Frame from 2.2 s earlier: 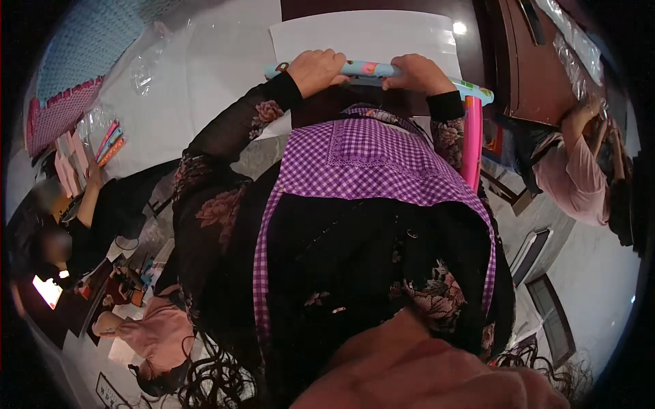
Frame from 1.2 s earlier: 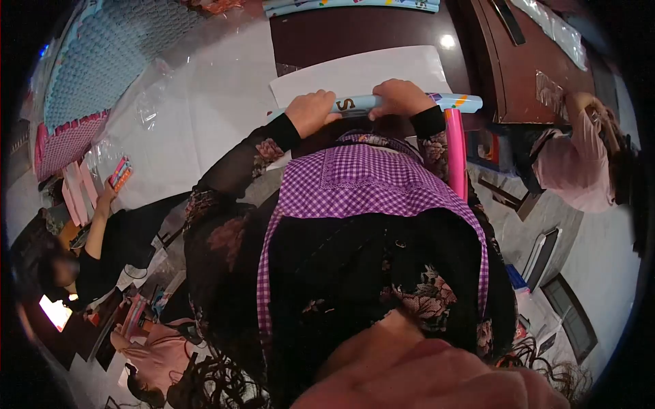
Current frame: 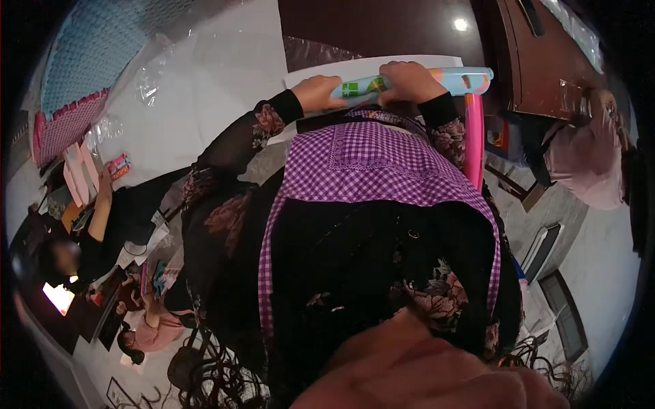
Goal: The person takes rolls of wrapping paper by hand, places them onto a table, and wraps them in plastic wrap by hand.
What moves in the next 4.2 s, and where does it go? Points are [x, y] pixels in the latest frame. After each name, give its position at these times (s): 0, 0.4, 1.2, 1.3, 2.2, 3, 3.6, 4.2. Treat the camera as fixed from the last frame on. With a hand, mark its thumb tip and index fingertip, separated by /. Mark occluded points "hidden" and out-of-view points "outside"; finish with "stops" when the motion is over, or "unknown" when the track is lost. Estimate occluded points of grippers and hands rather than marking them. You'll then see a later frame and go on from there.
light blue patterned wrapping paper roll: [381, 86] [381, 96] [382, 88] [382, 86] [379, 77] [393, 72] [387, 62] [365, 47]
left hand: [343, 106]/[335, 90] [345, 111]/[333, 95] [352, 109]/[343, 99] [353, 106]/[344, 99] [342, 96]/[324, 92] [341, 95]/[332, 87] [312, 95]/[304, 84] [324, 63]/[314, 49]
right hand: [382, 101]/[391, 84] [382, 108]/[387, 91] [372, 110]/[372, 88] [368, 107]/[370, 87] [385, 87]/[393, 71] [381, 93]/[383, 71] [484, 37]/[467, 28] [432, 36]/[440, 18]

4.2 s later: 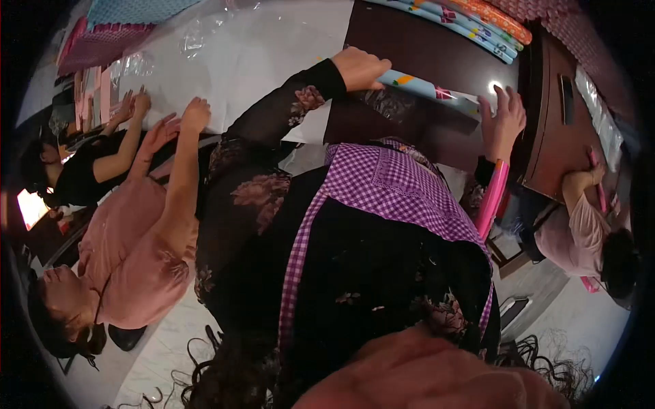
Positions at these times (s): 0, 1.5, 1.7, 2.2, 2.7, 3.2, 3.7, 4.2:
light blue patterned wrapping paper roll: [422, 88] [431, 110] [434, 109] [431, 107] [429, 109] [430, 118] [431, 116] [431, 109]
left hand: [380, 87]/[376, 71] [381, 110]/[371, 98] [379, 106]/[371, 90] [387, 105]/[379, 86] [385, 111]/[382, 90] [387, 117]/[381, 98] [383, 113]/[375, 97] [379, 106]/[378, 93]
right hand: [482, 100]/[495, 87] [434, 121]/[440, 108] [441, 122]/[446, 111] [427, 115]/[438, 99] [424, 117]/[432, 102] [420, 128]/[428, 113] [439, 127]/[442, 117] [434, 125]/[442, 109]

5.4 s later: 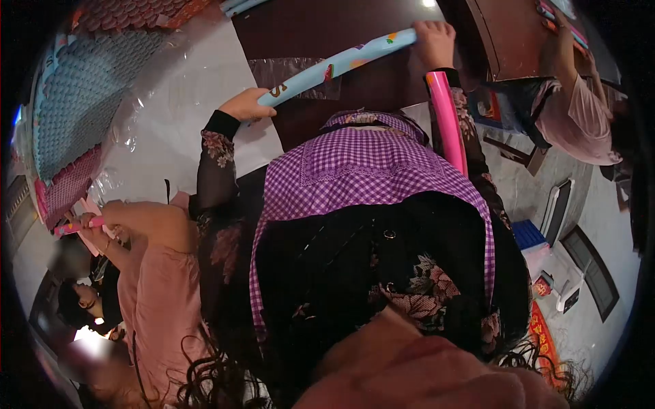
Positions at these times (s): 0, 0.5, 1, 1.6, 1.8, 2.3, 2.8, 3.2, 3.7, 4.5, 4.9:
light blue patterned wrapping paper roll: [333, 67] [335, 63] [352, 48] [352, 56] [370, 55] [364, 57] [361, 58] [380, 48] outside [376, 35] [378, 39]
pink patterned wrapping paper roll: [451, 133] [451, 133] [451, 133] [451, 133] [451, 133] [451, 133] [439, 144] [433, 138] [386, 18] [375, 10] [373, 19]
left hand: [273, 112]/[270, 107] [302, 99]/[298, 97] [262, 70]/[265, 58] [261, 49]/[262, 34] [264, 41]/[255, 30] [424, 156]/[476, 131] [425, 122]/[440, 121] [415, 125]/[427, 118] [309, 38]/[305, 30] [307, 33]/[303, 26] [309, 42]/[301, 30]
right hand: [420, 33]/[420, 25] [344, 67]/[328, 46] [373, 55]/[373, 43] [368, 64]/[370, 55] [371, 65]/[371, 53] [375, 70]/[377, 54] [367, 53]/[367, 42] [384, 48]/[382, 33] [489, 6]/outside [382, 49]/[377, 34] [378, 47]/[375, 32]

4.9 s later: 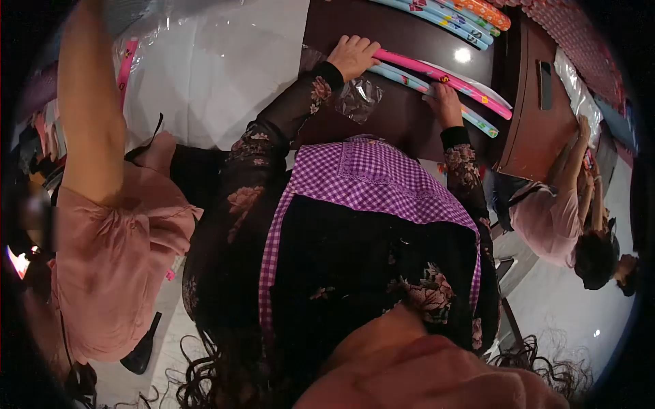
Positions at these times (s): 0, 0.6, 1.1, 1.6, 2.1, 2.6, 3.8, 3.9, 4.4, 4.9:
light blue patterned wrapping paper roll: [428, 89] [429, 89] [424, 85] [416, 78] [417, 78] [418, 79] [429, 93] stops
pink patterned wrapping paper roll: [442, 77] [441, 79] [430, 74] [422, 69] [423, 70] [423, 71] [434, 82] stops
left hand: [377, 61]/[377, 46] [382, 73]/[382, 46] [378, 72]/[377, 46] [361, 38]/[355, 28] [344, 45]/[338, 55] [342, 47]/[341, 54] [367, 69]/[377, 50] stops
right hand: [427, 98]/[433, 84] [434, 96]/[441, 85] [412, 89]/[424, 57] [392, 75]/[393, 51] [390, 75]/[393, 52] [389, 75]/[392, 50] [388, 79]/[393, 55] [412, 72]/[420, 49] unknown

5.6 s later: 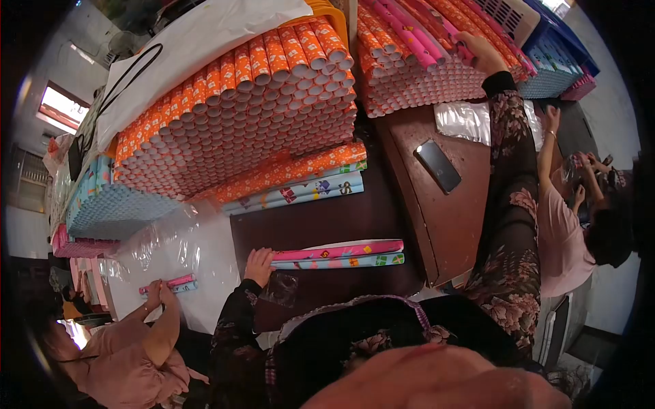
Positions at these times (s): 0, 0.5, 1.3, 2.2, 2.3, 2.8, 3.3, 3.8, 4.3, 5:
pink patterned wrapping paper roll: [442, 22] [448, 145] [314, 237] [456, 115] [481, 97] [457, 30] hidden hidden hidden hidden
orange floral wrapping paper roll: hidden hidden hidden hidden hidden hidden hidden hidden [342, 22] [329, 44]
right hand: [457, 35]/[454, 42] [478, 238]/[476, 224] [381, 237]/[381, 234] [477, 234]/[477, 227] [503, 207]/[503, 203] [465, 53]/[476, 60] [462, 37]/[447, 26] [416, 14]/[423, 8] [337, 32]/[356, 34] [334, 67]/[350, 65]

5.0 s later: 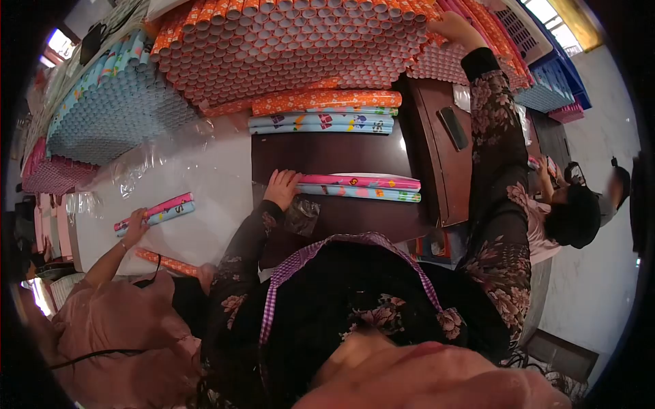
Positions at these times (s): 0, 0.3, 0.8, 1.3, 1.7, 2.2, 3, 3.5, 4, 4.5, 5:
orange floral wrapping paper roll: [430, 10] [432, 14] [464, 122] [383, 222] [360, 229] [360, 219] [356, 213] [351, 208] [352, 208] [351, 205] [347, 203]
right hand: [427, 25]/[436, 28] [428, 34]/[436, 33] [465, 177]/[461, 171] [423, 286]/[425, 281] [411, 259]/[410, 256] [411, 239]/[409, 239] [405, 226]/[402, 223] [398, 218]/[397, 213] [387, 220]/[390, 207] [387, 215]/[391, 205] [340, 192]/[342, 163]

